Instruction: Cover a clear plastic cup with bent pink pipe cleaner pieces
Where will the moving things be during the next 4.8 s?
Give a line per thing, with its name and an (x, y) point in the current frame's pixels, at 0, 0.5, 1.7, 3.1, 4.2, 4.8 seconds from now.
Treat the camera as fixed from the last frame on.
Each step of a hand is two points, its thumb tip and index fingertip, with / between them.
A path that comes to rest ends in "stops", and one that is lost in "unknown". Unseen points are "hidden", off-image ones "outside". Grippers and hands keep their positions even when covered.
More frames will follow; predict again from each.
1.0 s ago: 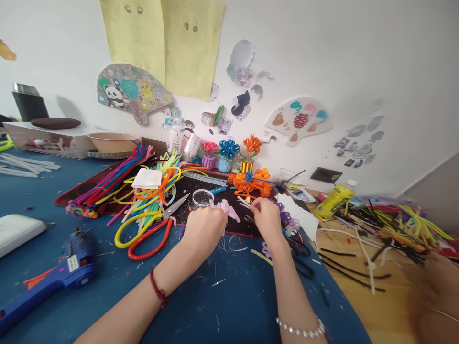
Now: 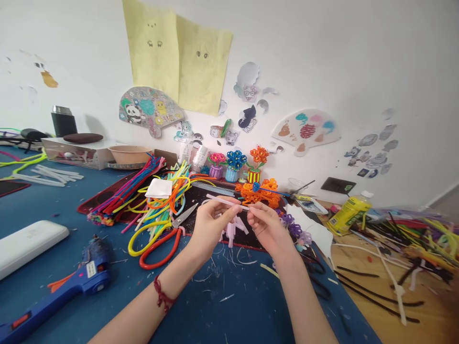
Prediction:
pink pipe cleaner piece: (229, 203) (244, 220) (249, 208) (246, 210) (245, 211) (228, 215)
left hand: (242, 207)/(239, 206) (249, 213)/(247, 230) (247, 216)/(243, 211) (238, 222)/(241, 216) (235, 215)/(233, 223) (226, 218)/(219, 220)
right hand: (249, 209)/(251, 208) (257, 205)/(251, 209) (253, 204)/(251, 209) (249, 205)/(245, 208) (253, 204)/(248, 206) (263, 221)/(260, 220)

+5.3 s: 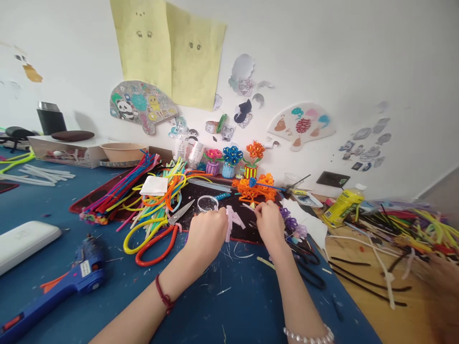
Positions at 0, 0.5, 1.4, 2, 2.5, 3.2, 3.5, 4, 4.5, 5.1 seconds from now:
pink pipe cleaner piece: (250, 208) (237, 214) (226, 202) (244, 204) (245, 208) (245, 213) (241, 208) (237, 207) stops
left hand: (223, 217)/(220, 225) (235, 206)/(232, 206) (228, 195)/(233, 207) (244, 210)/(239, 237) (250, 220)/(240, 242) (249, 218)/(243, 241) (241, 217)/(238, 208) (232, 216)/(229, 224) stops
right hand: (259, 211)/(256, 215) (236, 210)/(234, 207) (246, 204)/(243, 204) (249, 209)/(246, 215) (245, 210)/(243, 215) (246, 207)/(245, 212) (248, 196)/(250, 208) (240, 199)/(243, 211) (242, 199)/(240, 202) (244, 200)/(243, 207)

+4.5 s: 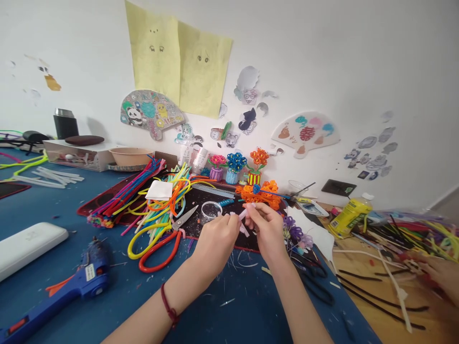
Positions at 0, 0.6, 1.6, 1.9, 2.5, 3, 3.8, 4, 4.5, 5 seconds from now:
pink pipe cleaner piece: (242, 214) (242, 214) (243, 214) (244, 210) (235, 217) (233, 217) (240, 219) (240, 221) (238, 222) (243, 227)
left hand: (237, 224)/(235, 233) (233, 224)/(232, 233) (231, 224)/(233, 231) (236, 217)/(237, 219) (228, 214)/(232, 221) (224, 216)/(224, 225) (244, 216)/(242, 218) (242, 216)/(241, 217) stops
right hand: (248, 206)/(246, 208) (249, 207)/(248, 214) (252, 205)/(251, 211) (256, 204)/(254, 207) (239, 216)/(238, 224) (236, 217)/(233, 225) (243, 216)/(240, 223) (243, 216)/(240, 224) (239, 217)/(238, 225) (240, 219)/(235, 235)

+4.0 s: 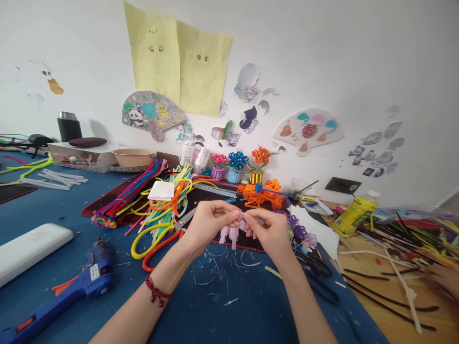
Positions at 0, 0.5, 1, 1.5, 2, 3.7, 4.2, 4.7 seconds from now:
clear plastic cup: hidden hidden hidden hidden hidden (213, 200) (215, 201) (240, 194)
pink pipe cleaner piece: (242, 220) (240, 221) (245, 226) (242, 230) (237, 223) (216, 204) (217, 208) (229, 199)
left hand: (244, 215)/(243, 216) (242, 213)/(239, 218) (242, 212)/(241, 216) (239, 214)/(239, 221) (237, 211)/(235, 218) (211, 204)/(213, 209) (214, 205)/(214, 210) (230, 196)/(230, 200)
right hand: (245, 215)/(242, 223) (241, 216)/(240, 224) (242, 218)/(237, 234) (241, 221)/(231, 230) (237, 231)/(237, 238) unknown

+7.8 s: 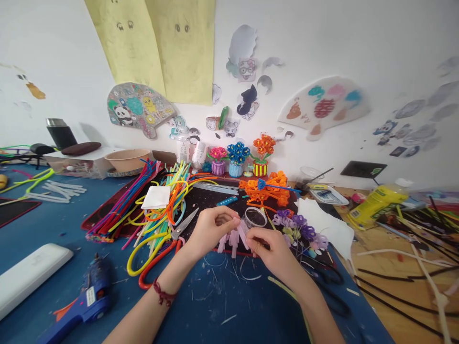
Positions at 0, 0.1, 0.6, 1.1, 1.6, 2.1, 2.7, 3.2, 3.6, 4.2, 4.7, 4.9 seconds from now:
blue hot glue gun: (85, 302) (85, 302) (85, 302) (85, 302) (85, 302) (85, 302) (85, 302) (85, 302) (85, 302) (85, 302) (85, 302) (78, 319)
pink pipe cleaner piece: (244, 233) (243, 233) (243, 227) (243, 226) (243, 234) (241, 239) (242, 243) (242, 235) (248, 229) (248, 232) (239, 237) (234, 241)
left hand: (243, 222)/(240, 222) (242, 221)/(239, 222) (241, 219)/(238, 220) (240, 218)/(238, 217) (244, 221)/(241, 224) (244, 226)/(243, 228) (243, 226)/(244, 229) (246, 227)/(248, 223) (244, 229)/(249, 231) (248, 231)/(245, 233) (88, 334)/(99, 302) outside/(40, 331)
right hand: (245, 240)/(250, 254) (246, 239)/(249, 251) (244, 234)/(240, 228) (246, 230)/(243, 235) (243, 239)/(242, 250) (240, 247)/(244, 258) (244, 237)/(246, 256) (246, 229)/(244, 236) (255, 222)/(253, 229) (250, 228)/(250, 236) (246, 238)/(246, 242) (241, 243)/(242, 247)

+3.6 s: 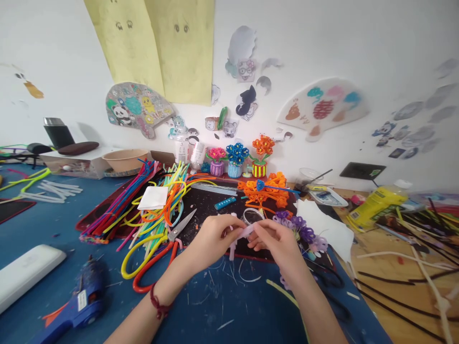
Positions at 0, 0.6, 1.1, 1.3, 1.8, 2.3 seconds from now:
blue hot glue gun: (77, 305) (77, 305) (77, 305) (61, 329) (73, 325) (80, 317)
pink pipe cleaner piece: (246, 231) (245, 233) (237, 239) (231, 243) (230, 242) (223, 247)
left hand: (242, 230)/(247, 233) (246, 233)/(243, 235) (77, 341)/(90, 307) outside/(27, 337) outside/(63, 317) outside/(63, 319)
right hand: (253, 223)/(251, 231) (248, 230)/(248, 239) (244, 240)/(244, 244) (239, 245)/(239, 249) (238, 245)/(238, 249) (234, 248)/(234, 256)

